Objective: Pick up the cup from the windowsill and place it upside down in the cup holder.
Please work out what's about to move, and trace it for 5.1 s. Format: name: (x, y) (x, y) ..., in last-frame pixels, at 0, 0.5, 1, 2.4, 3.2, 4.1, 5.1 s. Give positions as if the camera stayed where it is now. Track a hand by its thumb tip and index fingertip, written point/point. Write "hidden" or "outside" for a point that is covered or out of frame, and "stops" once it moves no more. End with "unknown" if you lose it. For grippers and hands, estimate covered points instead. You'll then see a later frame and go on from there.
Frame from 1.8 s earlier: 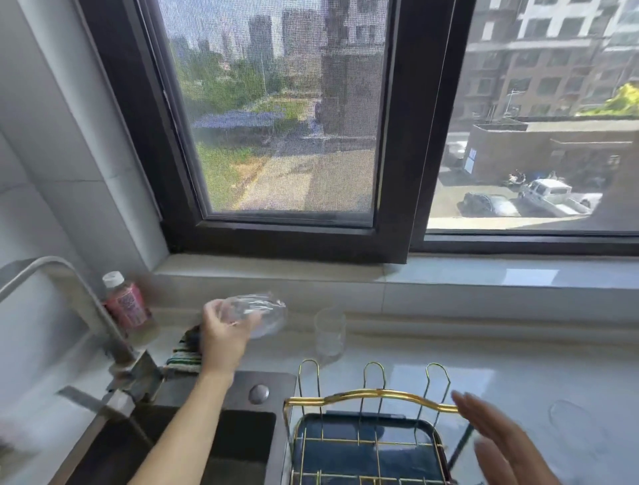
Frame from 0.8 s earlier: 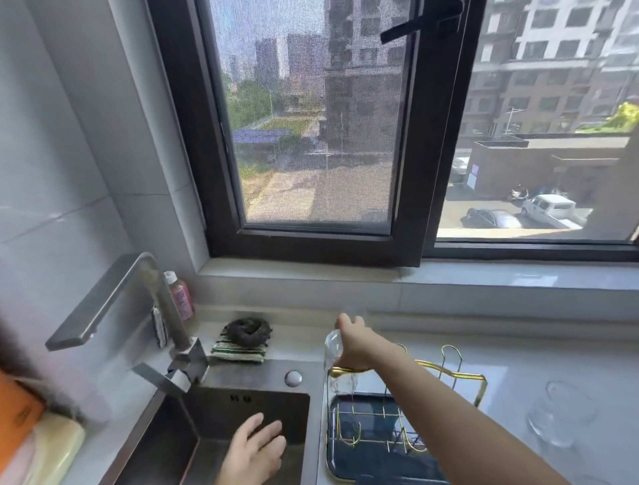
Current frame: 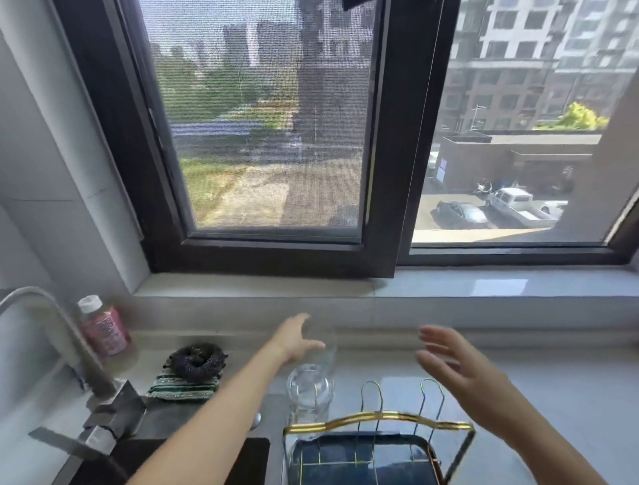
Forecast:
clear textured glass cup: (321, 345) (324, 330) (390, 329) (372, 396) stops
clear textured glass cup: (555, 446) (555, 446) (555, 446) (555, 446) (554, 428) (434, 368) (433, 402)
left hand: (325, 341)/(309, 311) (327, 337)/(323, 302) (389, 366)/(350, 292) (347, 398)/(296, 372) (586, 472)/(560, 405) (305, 398)/(267, 376) (476, 464)/(441, 408)
right hand: (418, 360)/(410, 331) (413, 362)/(408, 347) (396, 312)/(392, 299) (456, 352)/(446, 337) outside/(630, 426) (414, 377)/(425, 324) (585, 385)/(570, 384)

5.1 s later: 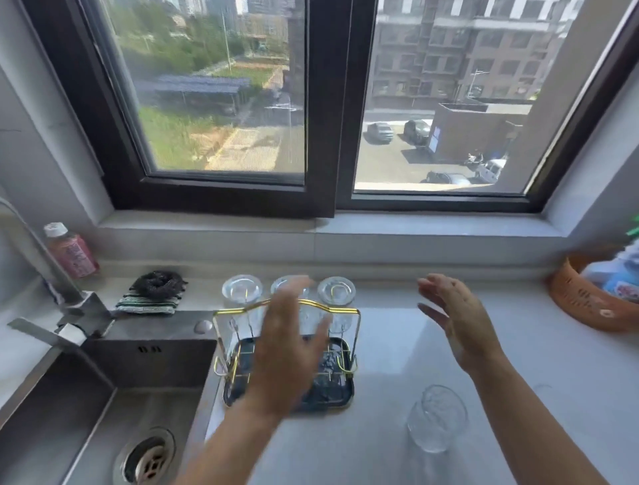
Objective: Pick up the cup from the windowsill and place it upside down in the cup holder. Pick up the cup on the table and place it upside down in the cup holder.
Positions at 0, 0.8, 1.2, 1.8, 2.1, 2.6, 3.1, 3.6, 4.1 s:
clear textured glass cup: (436, 418) (467, 393) (250, 355) (228, 365) (228, 369) (225, 370) (225, 370) (225, 370) (237, 366)
clear textured glass cup: (547, 402) (547, 402) (547, 402) (547, 402) (547, 402) (547, 402) (489, 371) (268, 349) (284, 340)
left hand: (327, 313)/(311, 280) (483, 423)/(441, 354) (284, 402)/(242, 327) (249, 397)/(229, 350) (251, 403)/(224, 349) (258, 404)/(197, 343) (333, 451)/(318, 408) (313, 377)/(268, 315) (260, 385)/(220, 324)
right hand: (436, 278)/(425, 277) (493, 359)/(455, 341) (216, 387)/(239, 306) (388, 368)/(393, 333) (480, 396)/(482, 371) (525, 416)/(570, 380) (486, 380)/(514, 350) (298, 377)/(314, 316) (262, 354)/(287, 290)

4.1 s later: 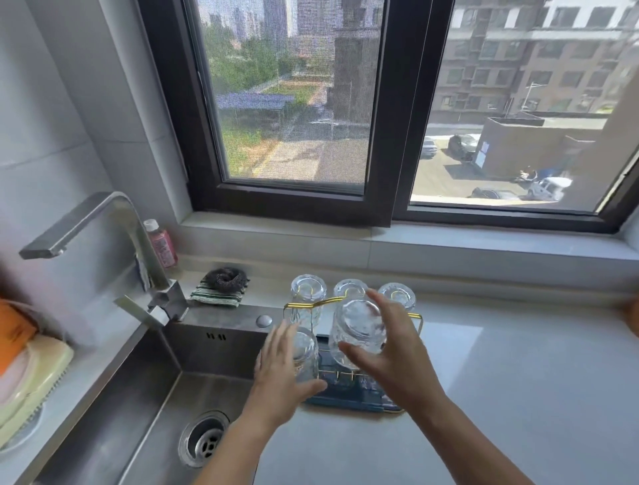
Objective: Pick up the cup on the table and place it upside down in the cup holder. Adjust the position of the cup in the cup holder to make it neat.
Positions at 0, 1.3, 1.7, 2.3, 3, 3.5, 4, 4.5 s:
clear textured glass cup: (358, 331) (349, 370) stops
clear textured glass cup: outside outside outside (568, 385) (398, 362) (418, 349) (427, 336) (420, 336)
left hand: (325, 375)/(291, 315) (496, 442)/(488, 388) outside (517, 424)/(462, 335) (319, 364)/(286, 314) (370, 289)/(365, 265) (399, 322)/(402, 285) (398, 326)/(403, 285)
right hand: (338, 342)/(361, 286) (507, 362)/(530, 328) outside (523, 378)/(526, 343) (372, 385)/(393, 329) (384, 389)/(406, 345) stops

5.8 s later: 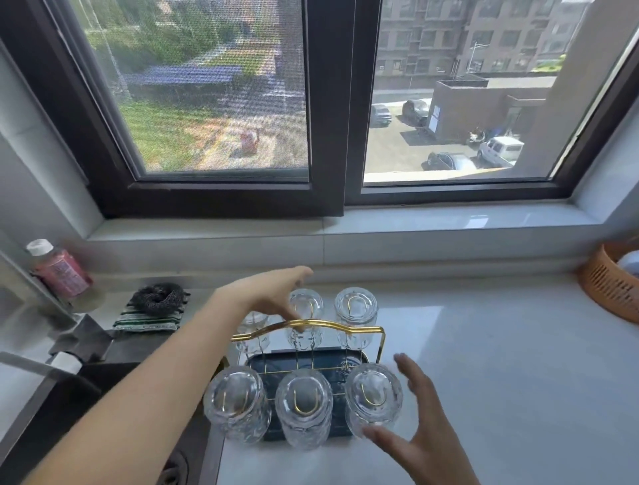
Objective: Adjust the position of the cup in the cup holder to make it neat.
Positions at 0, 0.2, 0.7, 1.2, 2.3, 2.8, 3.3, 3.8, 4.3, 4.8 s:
clear textured glass cup: (253, 331) (253, 331) (253, 331) (253, 331) (253, 331) (240, 320) (238, 321) (243, 320) stops
left hand: (304, 329)/(312, 271) (295, 339)/(304, 280) (305, 343)/(310, 286) (305, 342)/(310, 286) (286, 313)/(282, 260) (249, 334)/(254, 289) (240, 339)/(252, 294) (241, 343)/(251, 291) (238, 340)/(237, 284) (225, 370)/(232, 351)
right hand: (355, 439)/(392, 353) (314, 447)/(339, 363) (286, 433)/(305, 358) (286, 437)/(301, 359) (279, 450)/(304, 348) (199, 447)/(236, 345) (206, 429)/(231, 347) (212, 435)/(231, 355) (210, 442)/(232, 347) (396, 322)/(392, 308)

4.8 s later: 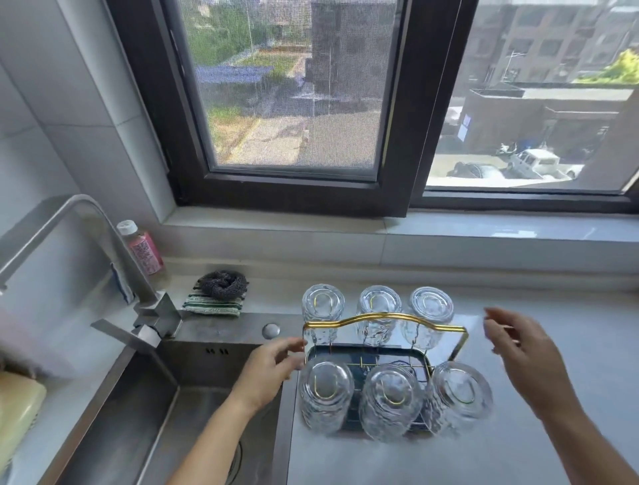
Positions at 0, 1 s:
left hand: (304, 355)/(309, 338) (304, 342)/(307, 339)
right hand: (483, 323)/(478, 309) (458, 340)/(452, 340)

